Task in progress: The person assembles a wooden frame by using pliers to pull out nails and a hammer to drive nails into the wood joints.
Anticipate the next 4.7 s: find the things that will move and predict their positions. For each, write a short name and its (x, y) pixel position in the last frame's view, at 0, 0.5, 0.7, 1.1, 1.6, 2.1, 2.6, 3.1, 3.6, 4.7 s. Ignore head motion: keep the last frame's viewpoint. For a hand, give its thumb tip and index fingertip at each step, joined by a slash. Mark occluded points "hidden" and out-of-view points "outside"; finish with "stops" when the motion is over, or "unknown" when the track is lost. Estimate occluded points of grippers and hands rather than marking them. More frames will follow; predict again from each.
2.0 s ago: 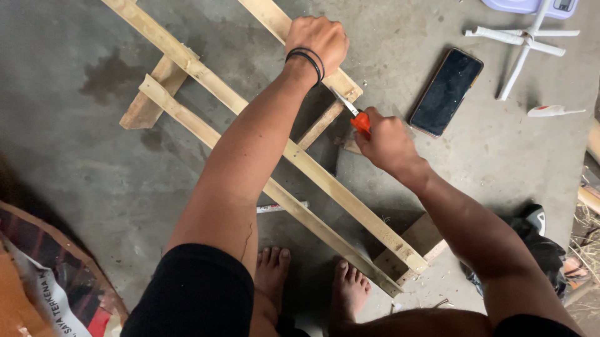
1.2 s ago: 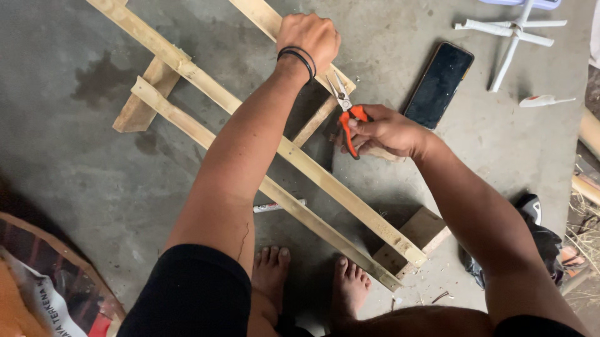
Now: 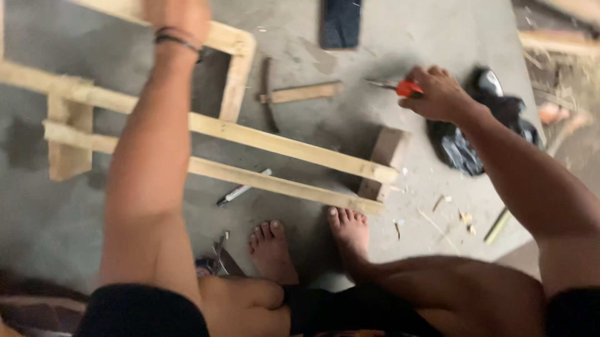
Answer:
orange-handled pliers: (403, 88) (421, 92) stops
wooden-handled hammer: (298, 94) (298, 94) (298, 94) (298, 94) (298, 94) (298, 94) (298, 94) (298, 94) (298, 94) (356, 73)
black plastic bag of nails: (473, 136) (473, 136) (473, 136) (521, 125) (507, 142) (504, 143) (523, 147) (487, 152) (499, 121) (499, 121)
left hand: (194, 3)/(190, 6) (284, 69)/(281, 64) (359, 110)/(361, 103) (478, 156)/(492, 145) (464, 143)/(481, 141) (467, 143)/(480, 143) (509, 150)/(515, 145) (527, 132)/(523, 128) (286, 16)/(288, 11) (293, 13)/(285, 11)
right hand: (400, 102)/(408, 78) (487, 111)/(493, 105) (545, 137)/(560, 128) (471, 150)/(485, 130) (500, 167)/(504, 158) (490, 147)/(498, 145) (503, 152)/(506, 154) (488, 162)/(492, 158) (466, 129)/(465, 123) (356, 80)/(363, 71)

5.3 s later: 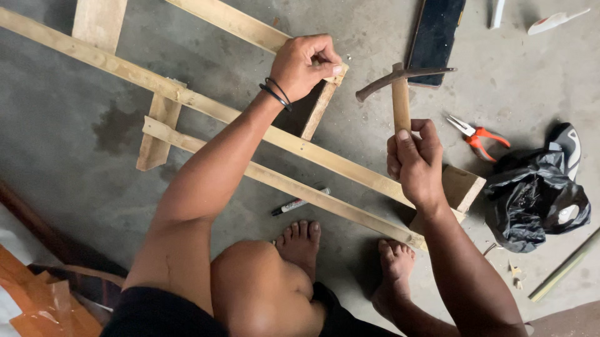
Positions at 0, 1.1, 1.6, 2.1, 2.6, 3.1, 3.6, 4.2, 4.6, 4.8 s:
wooden-handled hammer: (401, 108) (394, 110) (393, 111) (383, 106) (383, 109) (377, 103) (406, 106) (409, 86) (377, 94) (403, 91)
left hand: (340, 65)/(332, 61) (342, 65)/(333, 62) (342, 70)/(331, 67) (342, 78)/(338, 60) (342, 81)/(335, 59) (340, 80)/(334, 58) (329, 22)/(328, 15) (326, 27)/(322, 30) stops
right hand: (400, 131)/(402, 131) (395, 134)/(395, 135) (395, 136)/(394, 136) (383, 137)/(395, 123) (374, 132)/(387, 115) (377, 131)/(389, 116) (396, 134)/(403, 126) (382, 121)/(391, 109) (371, 125)/(380, 113) (375, 117)/(384, 111)

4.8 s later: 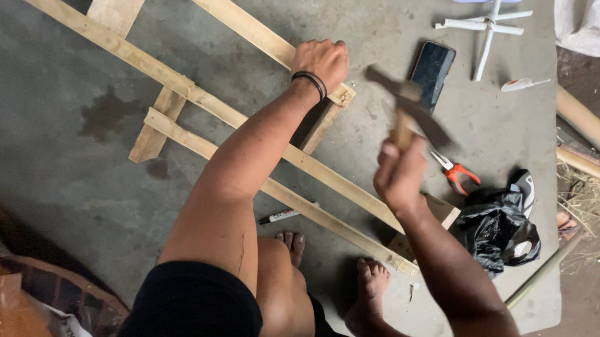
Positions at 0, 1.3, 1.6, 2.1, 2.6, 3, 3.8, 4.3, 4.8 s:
wooden-handled hammer: (404, 122) (418, 114) (370, 122) (371, 122) (405, 113) (459, 99) (353, 153) (339, 166) (344, 155)
right hand: (386, 141)/(393, 136) (398, 146)/(405, 143) (378, 143)/(386, 138) (381, 145)/(390, 141) (403, 135)/(406, 139) (430, 138)/(429, 135) (365, 165)/(375, 155) (372, 158)/(376, 150) (369, 164)/(374, 160)

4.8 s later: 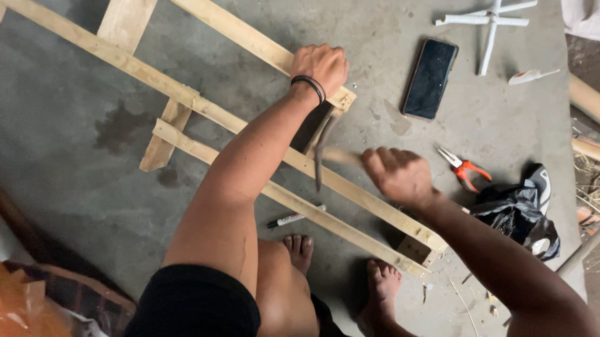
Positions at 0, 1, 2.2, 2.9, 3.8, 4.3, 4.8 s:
wooden-handled hammer: (341, 156) (381, 126) (421, 107) (423, 107) (378, 152) stops
left hand: (344, 58)/(334, 64) (338, 62)/(337, 69) (338, 64)/(337, 71) (337, 64)/(332, 71) (346, 91)/(333, 88) stops
right hand: (366, 164)/(371, 160) (378, 148)/(384, 141) (395, 143)/(398, 145) (402, 143)/(405, 145) (393, 171)/(405, 158) (394, 174)/(401, 157) (393, 178)/(403, 159)

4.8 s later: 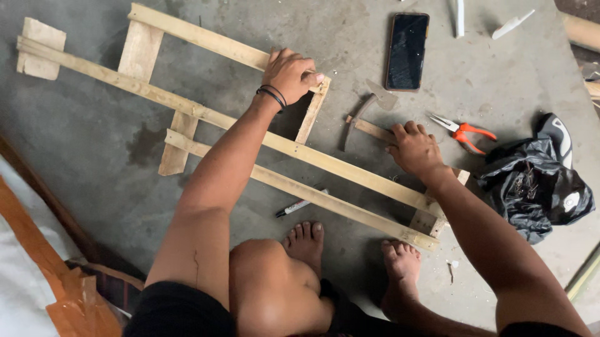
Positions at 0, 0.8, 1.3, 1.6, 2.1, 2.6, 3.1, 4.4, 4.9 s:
wooden-handled hammer: (375, 130) (358, 144) (358, 144) (358, 144) (358, 144) (358, 144) (358, 144) (358, 144) (410, 165)
black plastic bag of nails: (532, 189) (532, 189) (532, 189) (500, 192) (533, 202) (526, 203) (537, 190) stops
left hand: (320, 76)/(310, 76) (126, 133)/(123, 133) (148, 203)/(140, 199) (248, 180)/(242, 172) (540, 199)/(540, 199) (536, 197)/(537, 195) (540, 208)/(537, 203) unknown
right hand: (388, 151)/(394, 130) (464, 193)/(463, 173) (532, 168)/(542, 171) (540, 191)/(542, 186) (538, 200)/(548, 194) (540, 201)/(545, 201) (540, 210)/(544, 211) (369, 28)/(367, 31) (413, 176)/(415, 156)

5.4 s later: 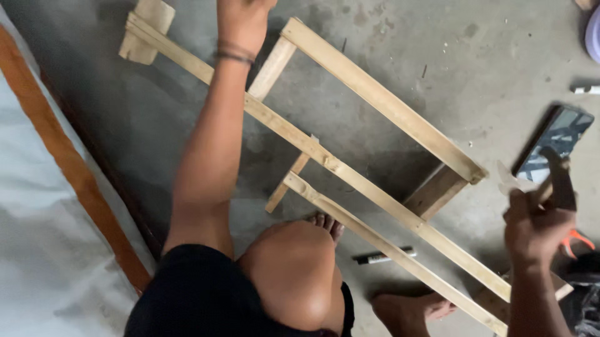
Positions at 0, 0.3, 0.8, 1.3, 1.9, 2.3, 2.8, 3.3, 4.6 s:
wooden-handled hammer: (547, 187) (452, 118) (519, 101) (540, 9) outside outside outside (569, 13) (417, 34)
right hand: (515, 195)/(527, 199) (429, 147)/(440, 139) (492, 124)/(503, 114) (537, 25)/(547, 12) (538, 6)/outside (530, 10)/outside (528, 5)/outside (535, 41)/(557, 26) (395, 61)/(403, 61)

